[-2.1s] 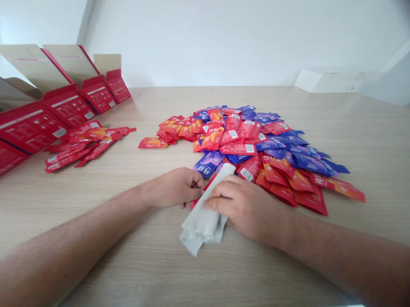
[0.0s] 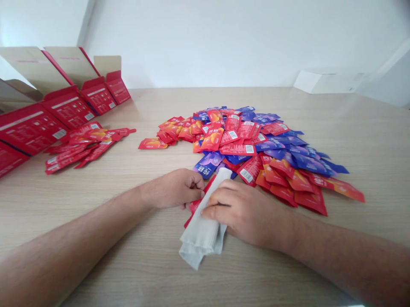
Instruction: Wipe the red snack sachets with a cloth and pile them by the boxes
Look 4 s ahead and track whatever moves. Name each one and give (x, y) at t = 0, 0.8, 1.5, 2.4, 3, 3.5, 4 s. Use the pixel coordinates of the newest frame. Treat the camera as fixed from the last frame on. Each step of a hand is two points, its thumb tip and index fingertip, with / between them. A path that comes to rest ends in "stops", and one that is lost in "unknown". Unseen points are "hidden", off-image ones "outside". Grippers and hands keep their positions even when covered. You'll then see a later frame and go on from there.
white cloth: (204, 223) (209, 208) (209, 206) (206, 221) (205, 226) (209, 206) (204, 224)
right hand: (216, 216)/(205, 214) (219, 209)/(207, 206) (221, 208)/(208, 204) (216, 216)/(207, 215) (216, 217)/(206, 215) (220, 207)/(208, 205) (216, 216)/(206, 216)

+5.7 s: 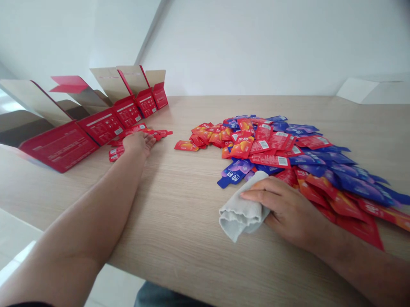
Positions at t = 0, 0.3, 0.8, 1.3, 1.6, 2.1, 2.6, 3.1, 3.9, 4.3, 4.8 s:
white cloth: (242, 207) (243, 207) (245, 208) (249, 210) (259, 219) (246, 214) (248, 222) (250, 222) (251, 220) (251, 227) (253, 207)
red snack sachet: (186, 147) (186, 147) (185, 163) (191, 176) (223, 200) (229, 206) (230, 210) (231, 209) (232, 206) (233, 207) (233, 200)
left hand: (153, 127)/(152, 127) (187, 144)/(187, 138) (189, 165)/(185, 154) (203, 170)/(199, 170) (236, 191)/(231, 192) (246, 195)/(243, 199) (246, 202)/(245, 205) (249, 199)/(246, 201) (249, 198)/(247, 201) (248, 194)/(246, 197) (247, 196)/(246, 197)
right hand: (259, 202)/(242, 197) (259, 203)/(243, 197) (261, 204)/(244, 198) (263, 205)/(248, 199) (274, 214)/(256, 206) (254, 215)/(244, 209) (258, 218)/(249, 215) (257, 220)/(248, 217) (259, 216)/(250, 212) (260, 221)/(250, 218) (261, 210)/(252, 206)

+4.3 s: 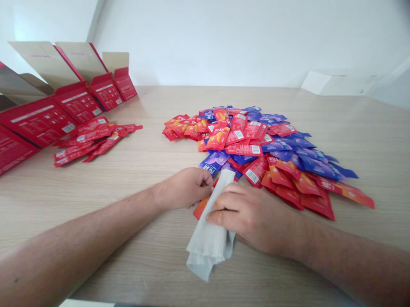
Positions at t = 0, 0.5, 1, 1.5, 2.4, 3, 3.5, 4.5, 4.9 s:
white cloth: (211, 230) (215, 206) (211, 227) (214, 207) (213, 211) (210, 225) (213, 209) (213, 208) (210, 221)
right hand: (221, 222)/(212, 219) (224, 209)/(214, 205) (221, 219)/(211, 216) (225, 208)/(214, 204) (224, 211)/(213, 207) (222, 219)/(213, 216) (224, 211)/(214, 206) (226, 210)/(214, 205) (223, 216)/(214, 213)

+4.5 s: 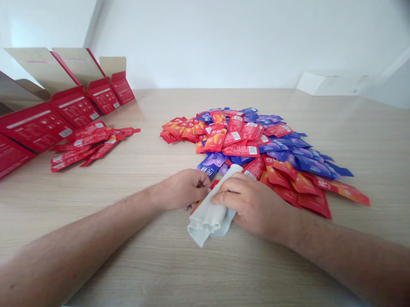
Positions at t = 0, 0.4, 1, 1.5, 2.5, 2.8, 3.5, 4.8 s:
white cloth: (212, 208) (209, 221) (212, 209) (209, 219) (210, 216) (209, 220) (211, 209) (211, 208)

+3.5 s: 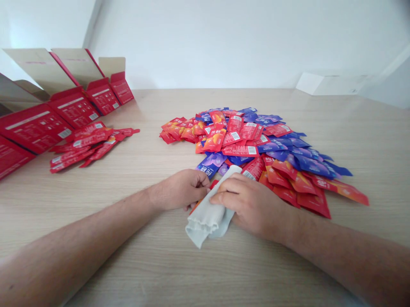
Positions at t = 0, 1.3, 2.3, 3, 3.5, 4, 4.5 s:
white cloth: (211, 209) (211, 208) (210, 208) (211, 208) (208, 217) (211, 208) (209, 218)

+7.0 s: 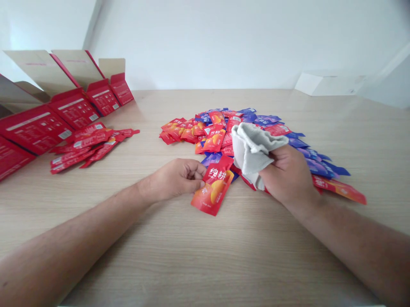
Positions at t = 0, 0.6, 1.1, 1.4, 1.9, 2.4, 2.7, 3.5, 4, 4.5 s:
white cloth: (252, 152) (251, 154) (235, 177) (218, 206) (216, 209) (212, 221) (212, 218) (213, 215) (213, 214) (213, 218)
red snack sachet: (213, 187) (202, 203) (207, 206) (202, 208) (205, 202) stops
left hand: (208, 187)/(208, 183) (204, 192)/(206, 201) (213, 197)/(213, 190) (210, 198)/(211, 201) (210, 195)/(209, 197) stops
right hand: (245, 154)/(242, 148) (241, 155)/(239, 153) (241, 174)/(232, 165) (228, 202)/(219, 197) (223, 209)/(215, 208) (220, 213)/(212, 210) (221, 212)/(212, 210) (221, 212)/(212, 211) (221, 210)/(212, 208) (221, 214)/(212, 211)

